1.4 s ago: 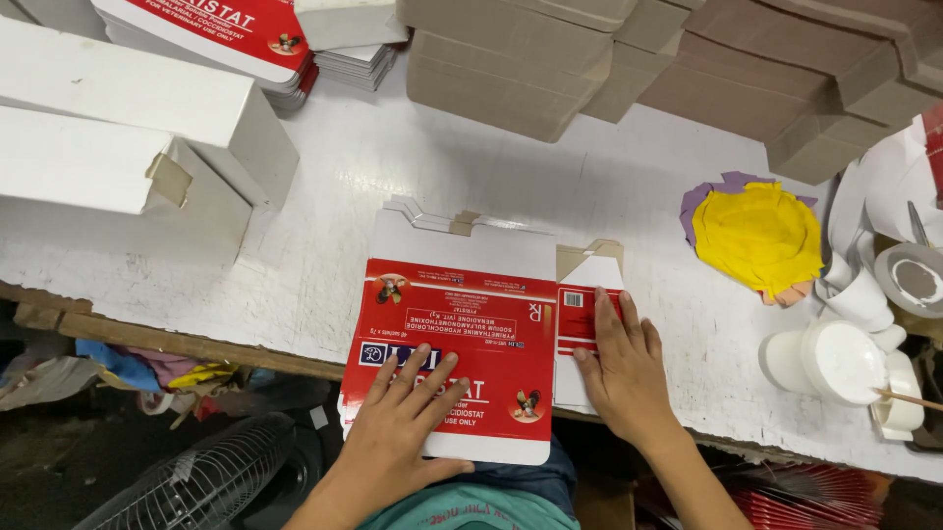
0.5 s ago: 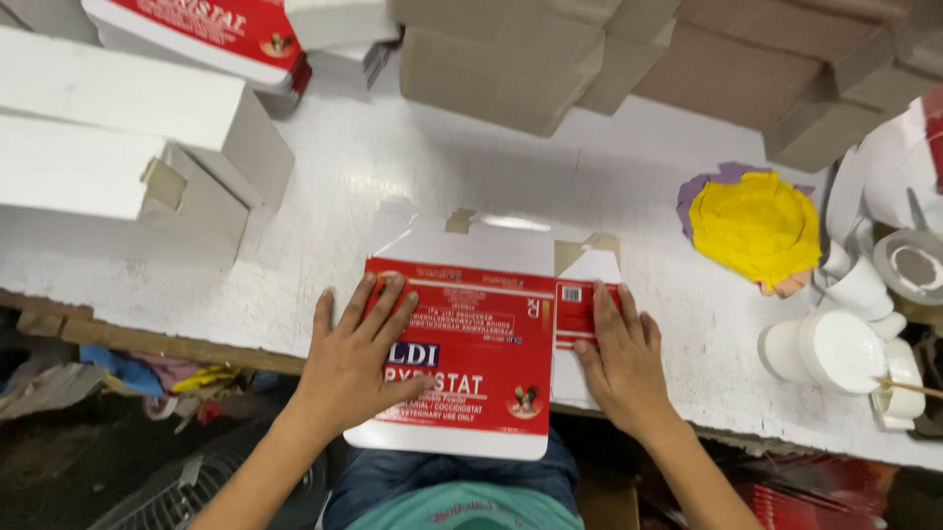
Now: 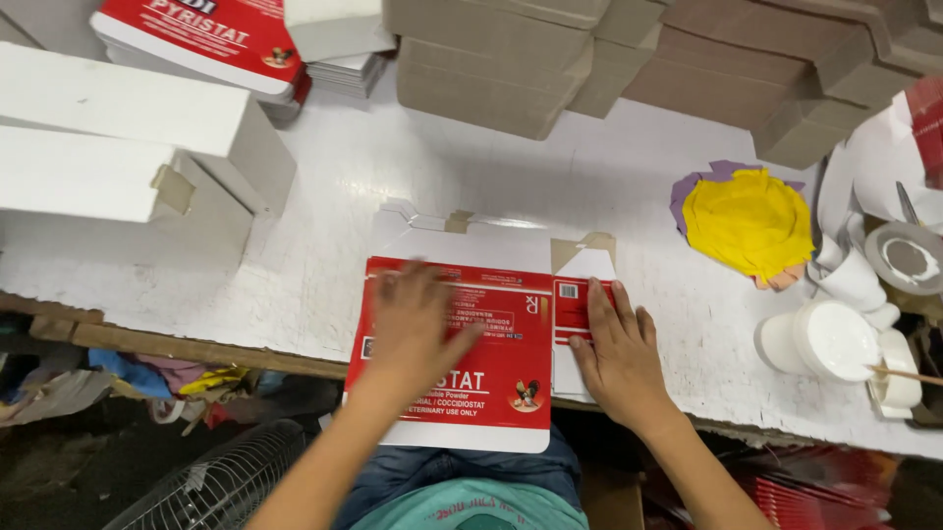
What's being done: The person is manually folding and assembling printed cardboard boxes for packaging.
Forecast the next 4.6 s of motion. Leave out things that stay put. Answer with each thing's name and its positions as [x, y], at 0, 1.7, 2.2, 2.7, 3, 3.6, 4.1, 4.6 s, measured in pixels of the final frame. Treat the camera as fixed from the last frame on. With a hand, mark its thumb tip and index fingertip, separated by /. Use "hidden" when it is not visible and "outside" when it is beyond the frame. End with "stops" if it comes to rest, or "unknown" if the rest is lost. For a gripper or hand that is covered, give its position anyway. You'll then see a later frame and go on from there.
red and white printed Pyristat carton: [471, 333] [445, 339] [347, 346] hidden hidden hidden hidden hidden
red and white printed Pyristat carton: hidden [547, 47] [479, 323] [473, 324] [476, 325] [479, 326] [472, 324] [470, 326]
left hand: [481, 330]/[444, 285] [551, 334]/[545, 277] [576, 527]/[568, 458] unknown
right hand: [575, 342]/[596, 285] [580, 263]/[553, 237] [560, 335]/[576, 280] [561, 337]/[587, 280] [570, 335]/[597, 273] [629, 341]/[667, 280] [786, 371]/[826, 358] [809, 378]/[834, 360]

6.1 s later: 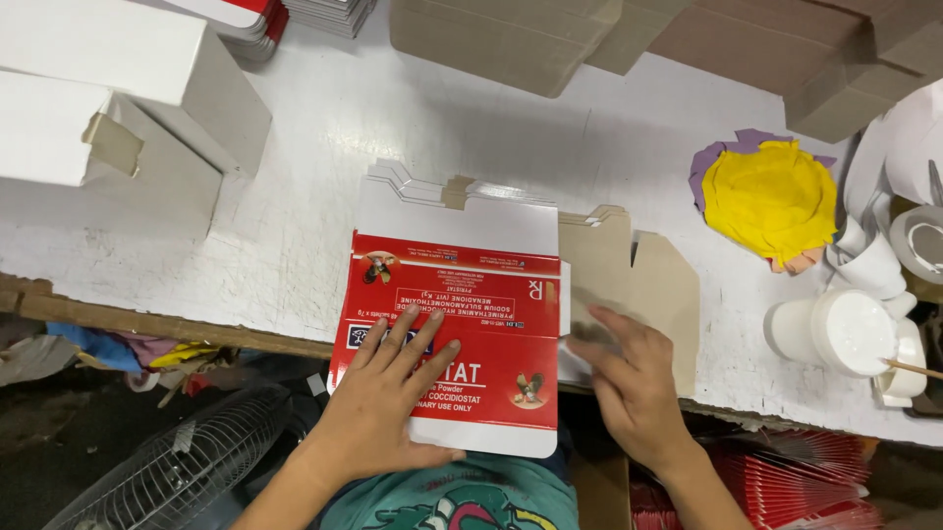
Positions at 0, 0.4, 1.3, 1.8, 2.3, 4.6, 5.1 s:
red and white printed Pyristat carton: [477, 321] [474, 321] [470, 320] [468, 318] [465, 323] [316, 352] [316, 352]
left hand: [461, 457]/[454, 344] [453, 455]/[453, 345] [455, 454]/[455, 345] [462, 461]/[456, 344] [563, 287]/[527, 241] unknown
right hand: [606, 367]/[582, 338] [659, 342]/[717, 279] [577, 322]/[606, 265] [571, 324]/[606, 266] [572, 329]/[604, 271] [549, 315]/[560, 264] [555, 323]/[588, 266]

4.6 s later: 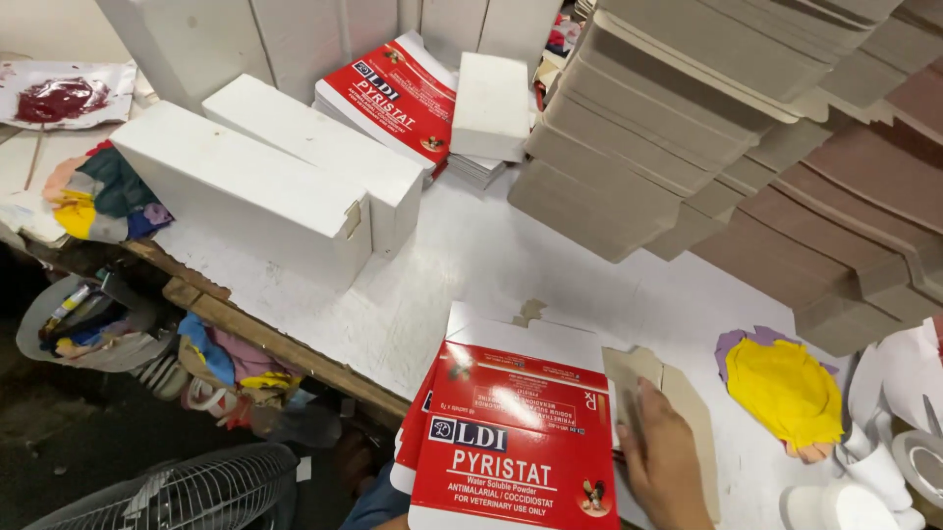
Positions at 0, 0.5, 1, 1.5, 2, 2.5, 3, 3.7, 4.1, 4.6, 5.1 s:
red and white printed Pyristat carton: [536, 424] [535, 425] [534, 430] [544, 434] [554, 435] [553, 438] [553, 434] [557, 432] [545, 429] stops
right hand: [620, 438]/[636, 397] [619, 451]/[656, 408] [633, 456]/[678, 415] [636, 458]/[681, 421] [647, 461]/[696, 423] [649, 449]/[635, 418] [654, 464]/[632, 430] [731, 501]/[780, 464] [639, 456]/[672, 412] stops

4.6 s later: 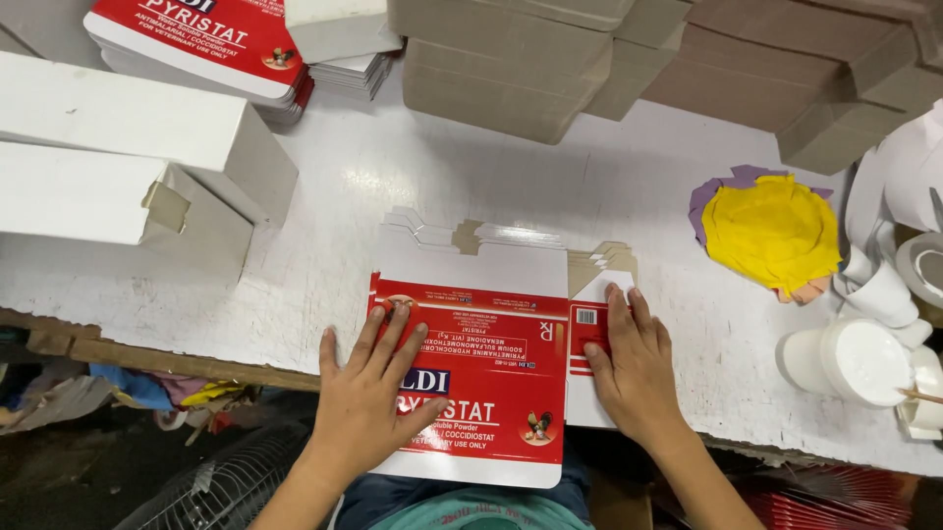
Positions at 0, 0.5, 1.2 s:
left hand: [444, 404]/[420, 327] [440, 421]/[424, 338] [575, 314]/[541, 279]

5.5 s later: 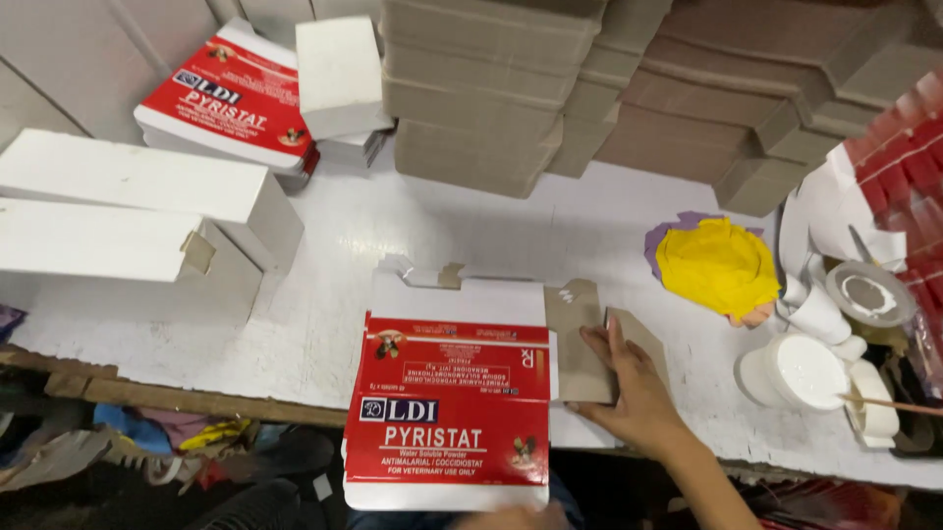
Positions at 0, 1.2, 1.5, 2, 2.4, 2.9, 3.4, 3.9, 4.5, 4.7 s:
right hand: [573, 412]/[618, 314] [612, 401]/[663, 316] [783, 392]/[828, 362] [765, 402]/[805, 373] [820, 418]/[821, 391] [569, 373]/[554, 346] [567, 362]/[548, 340] [613, 413]/[595, 381] [559, 393]/[586, 328] [568, 400]/[594, 336]

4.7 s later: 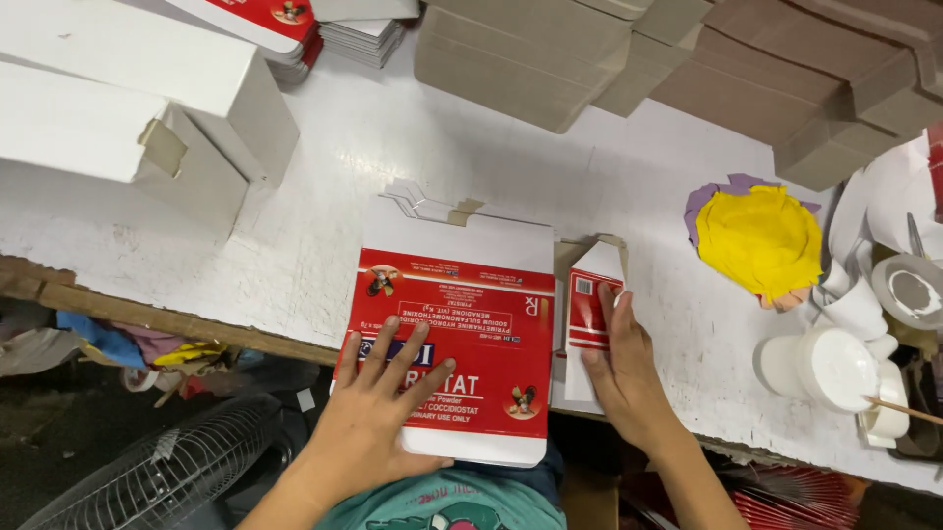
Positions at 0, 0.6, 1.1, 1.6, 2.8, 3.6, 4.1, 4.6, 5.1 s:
red and white printed Pyristat carton: [469, 333] [469, 336] [469, 335] [471, 330] [457, 319] [458, 334] [356, 335] hidden hidden
red and white printed Pyristat carton: hidden hidden hidden hidden hidden [641, 21] [477, 328] [470, 335] [483, 339]
left hand: [448, 463]/[449, 364] [449, 462]/[452, 363] [453, 462]/[453, 362] [451, 464]/[452, 359] [546, 347]/[553, 302] [539, 363]/[543, 321] unknown
right hand: [584, 355]/[625, 291] [579, 360]/[613, 300] [582, 355]/[610, 297] [572, 356]/[608, 295] [638, 259]/[786, 167] [728, 245]/[710, 193] [566, 350]/[593, 296] [563, 344]/[597, 276] [595, 332]/[611, 272]

